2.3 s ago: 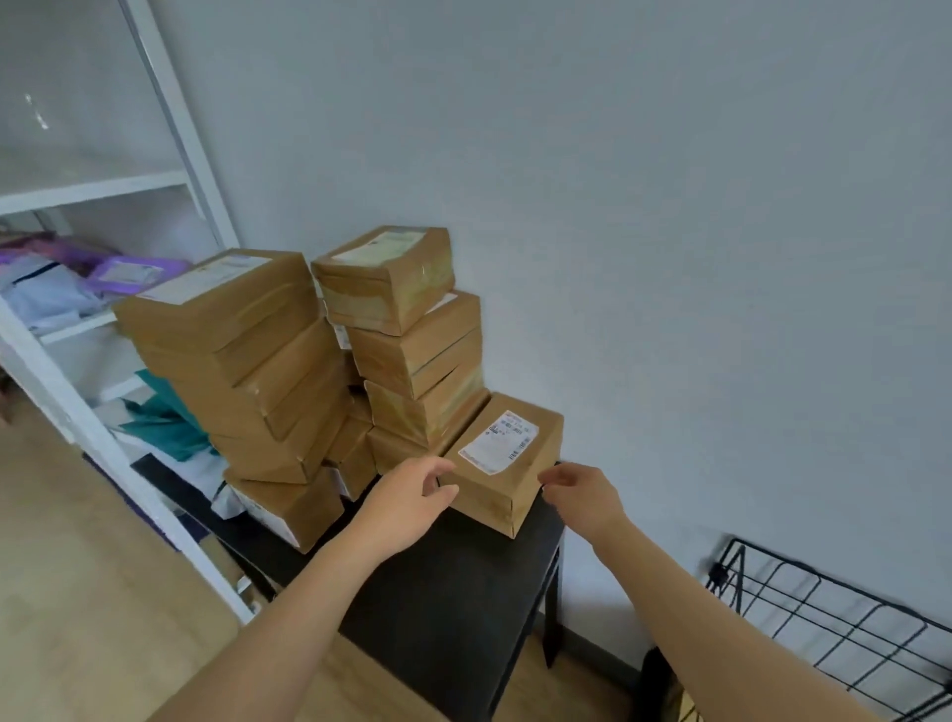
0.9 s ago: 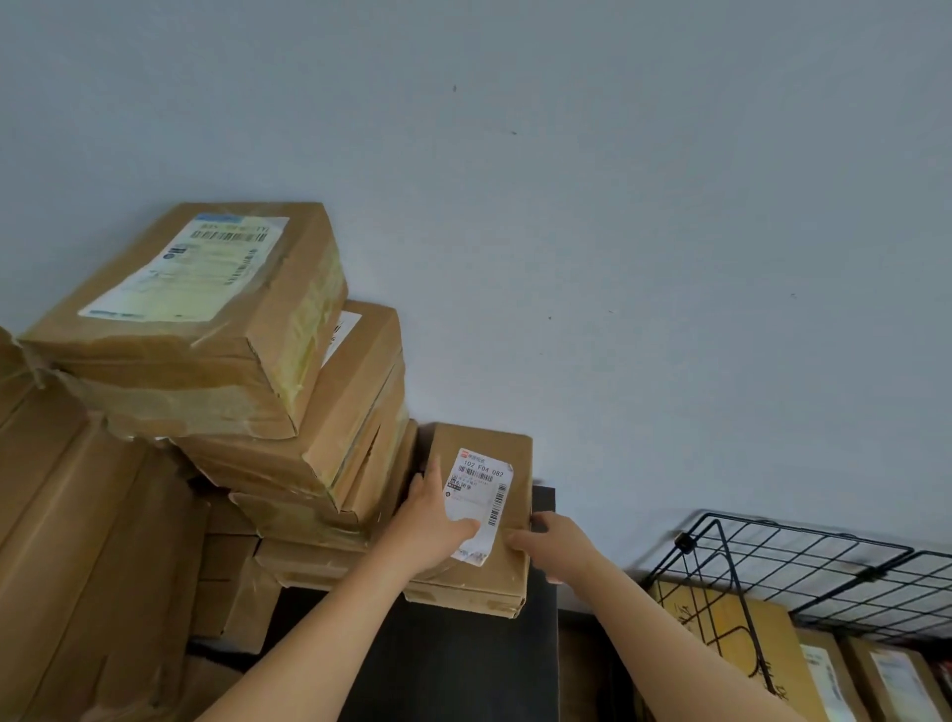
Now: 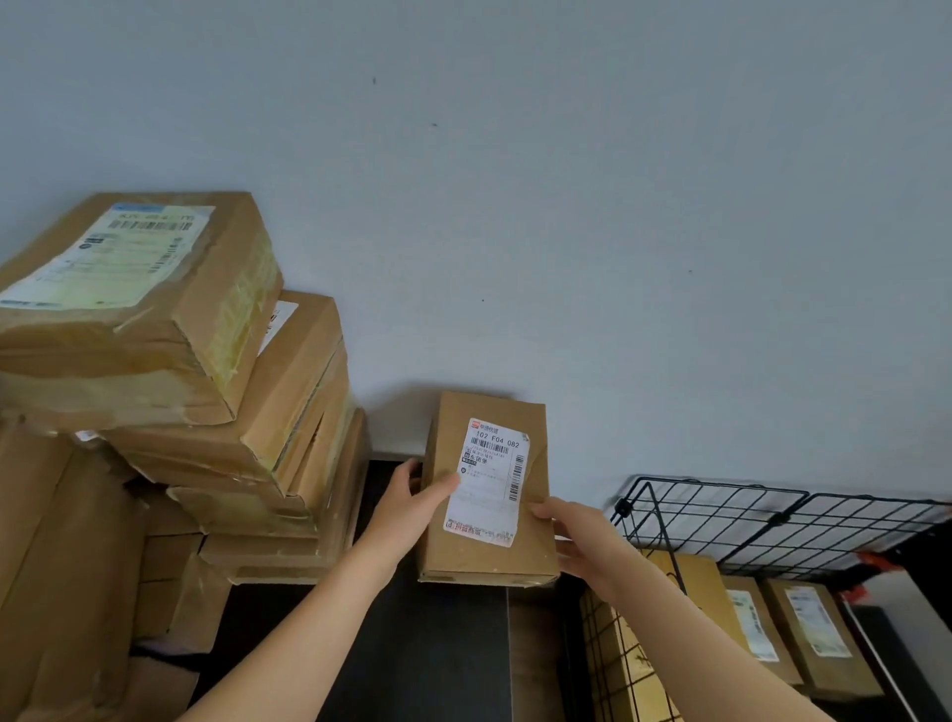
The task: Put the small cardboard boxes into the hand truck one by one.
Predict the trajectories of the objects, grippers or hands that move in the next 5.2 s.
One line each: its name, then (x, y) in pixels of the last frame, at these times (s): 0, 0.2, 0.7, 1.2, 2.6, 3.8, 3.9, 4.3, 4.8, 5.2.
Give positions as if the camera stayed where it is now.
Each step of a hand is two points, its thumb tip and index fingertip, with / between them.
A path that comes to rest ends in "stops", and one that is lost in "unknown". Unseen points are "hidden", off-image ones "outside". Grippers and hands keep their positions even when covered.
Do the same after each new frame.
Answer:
small cardboard box with red-marked label: (488, 488) (523, 496) (700, 574) outside outside outside stops
left hand: (460, 472)/(431, 454) (506, 482)/(479, 462) (676, 557)/(625, 506) outside outside (887, 719)/(845, 693) (894, 712)/(853, 686) outside/(913, 698) outside outside
right hand: (529, 510)/(529, 509) (571, 524)/(568, 522) (750, 621)/(736, 611) outside outside outside outside/(914, 719) outside/(913, 708) outside outside

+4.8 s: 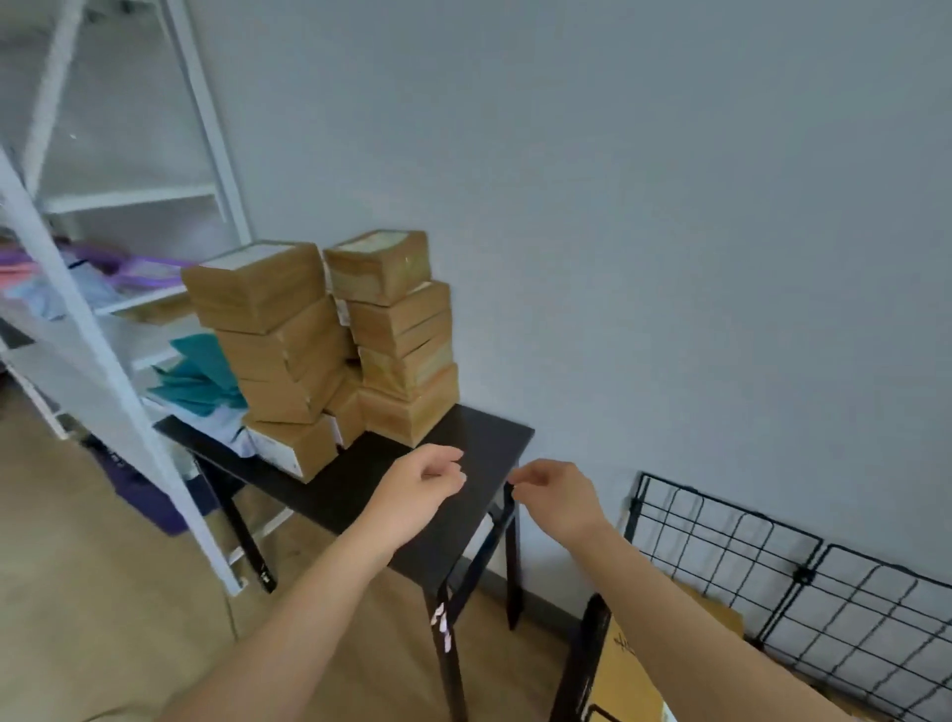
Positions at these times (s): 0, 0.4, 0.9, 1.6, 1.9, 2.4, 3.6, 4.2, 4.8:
small cardboard box with blue-marked white label: (254, 284) (254, 284) (254, 284) (245, 278) (235, 266) (230, 230) (786, 520) (870, 570) (838, 639)
left hand: (464, 468)/(469, 446) (326, 361)/(331, 340) (216, 258)/(215, 239) (216, 242)/(236, 264) (210, 230)/(233, 244) (209, 200)/(224, 208) (738, 476)/(747, 471) (853, 544)/(851, 544) (826, 630)/(812, 611)
right hand: (520, 482)/(506, 472) (381, 375)/(372, 370) (284, 282)/(291, 277) (287, 262)/(295, 282) (272, 245)/(277, 262) (253, 221)/(267, 233) (850, 530)/(828, 521) (921, 580)/(930, 570) (871, 654)/(868, 634)

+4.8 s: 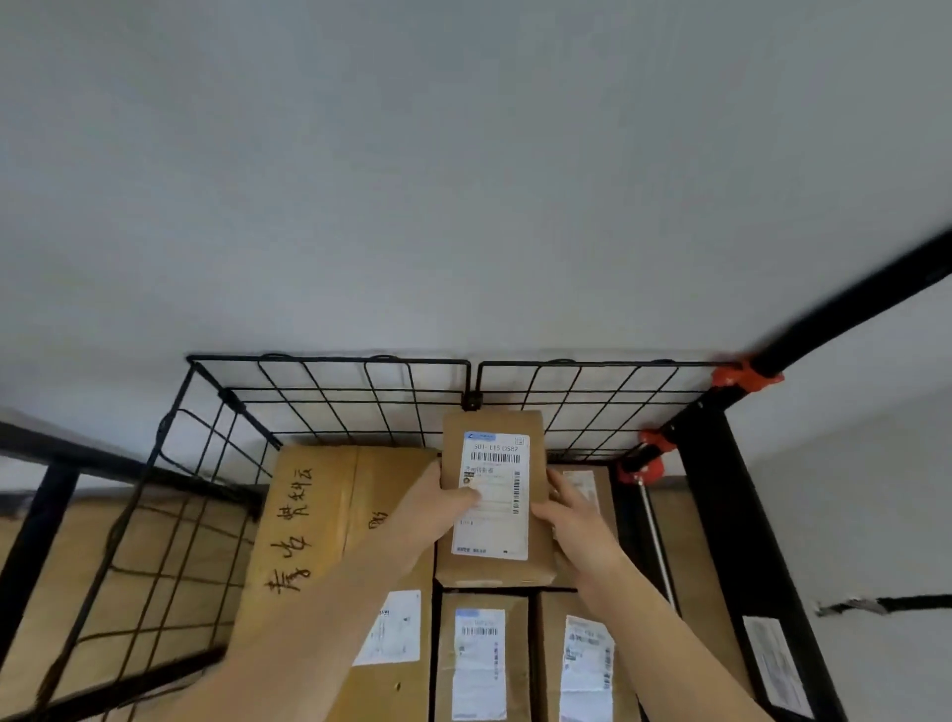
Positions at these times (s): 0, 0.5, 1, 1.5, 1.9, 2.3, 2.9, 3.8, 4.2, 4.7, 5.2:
small cardboard box with blue-marked white label: (495, 497) (487, 512) stops
left hand: (478, 497)/(470, 466) (468, 519)/(452, 484) (473, 529)/(440, 485) (390, 569)/(391, 524) outside/(60, 666) unknown
right hand: (528, 504)/(531, 465) (513, 522)/(524, 491) (520, 527)/(533, 505) (504, 563)/(503, 536) (229, 702)/(242, 648) unknown

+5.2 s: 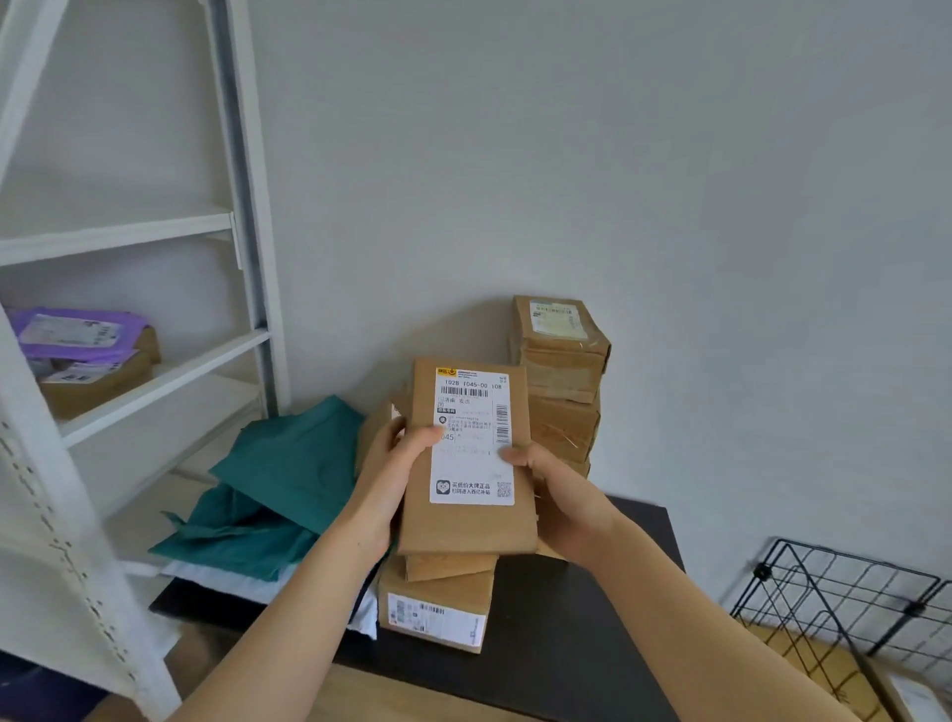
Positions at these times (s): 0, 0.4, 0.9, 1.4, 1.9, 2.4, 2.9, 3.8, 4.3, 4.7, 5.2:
small cardboard box with yellow-marked label: (470, 456) (579, 492) (944, 615) outside outside outside outside outside stops
left hand: (441, 426)/(431, 410) (555, 458)/(538, 437) outside/(908, 546) outside outside outside outside outside outside outside outside/(940, 662)
right hand: (496, 456)/(488, 444) (625, 508)/(596, 483) outside outside outside outside outside outside outside outside outside

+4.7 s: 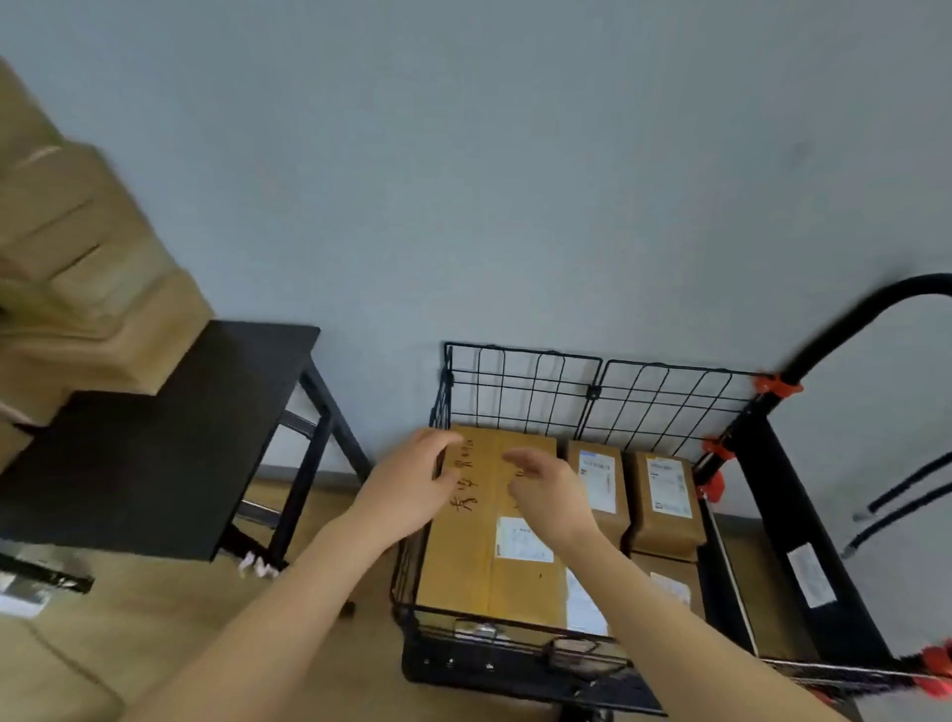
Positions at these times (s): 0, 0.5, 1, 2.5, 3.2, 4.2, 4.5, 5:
small cardboard box with red-marked label: outside outside outside outside outside (321, 505) (485, 474) (633, 489)
left hand: (463, 462)/(469, 426) (68, 516)/(74, 450) outside outside outside (266, 427)/(309, 435) (456, 406)/(476, 434) (614, 446)/(616, 454)
right hand: (514, 480)/(498, 449) (194, 493)/(165, 466) outside outside outside (352, 512)/(409, 484) (518, 482)/(545, 454) (661, 490)/(668, 474)

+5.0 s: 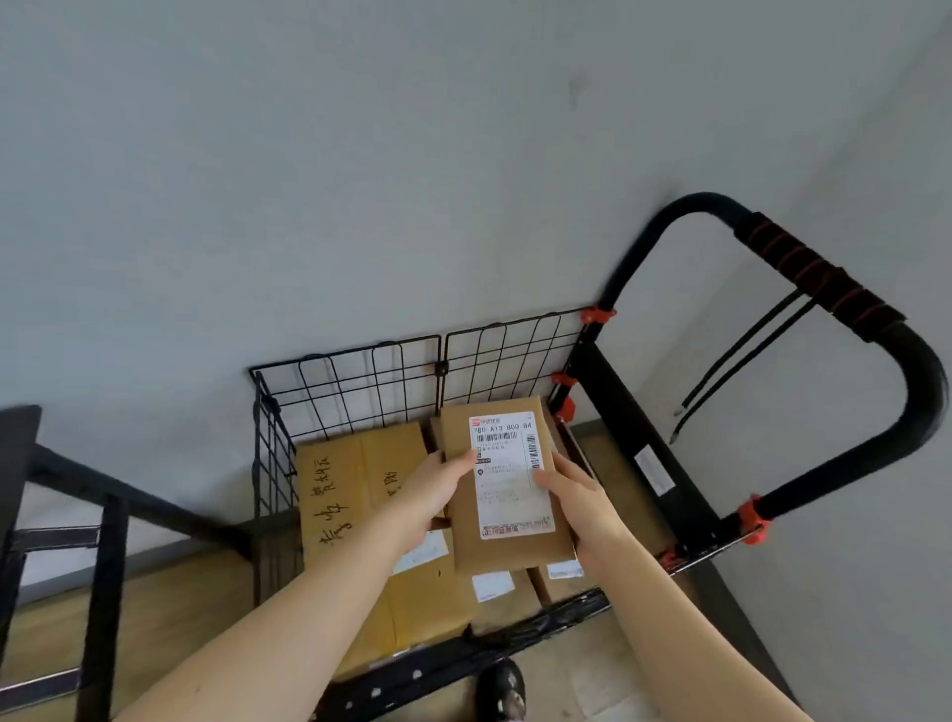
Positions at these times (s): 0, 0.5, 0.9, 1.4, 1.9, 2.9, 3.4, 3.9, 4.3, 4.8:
small cardboard box with red-marked label: (506, 484) (514, 520) (506, 541) (499, 539) (499, 535) hidden hidden hidden hidden hidden
left hand: (476, 447)/(480, 451) (485, 494)/(480, 509) (476, 518)/(467, 531) (464, 514)/(453, 529) (430, 513)/(424, 519) outside unknown
right hand: (531, 475)/(533, 451) (532, 513)/(524, 507) (520, 532)/(515, 533) (519, 525)/(511, 524) (511, 507)/(512, 498) outside unknown

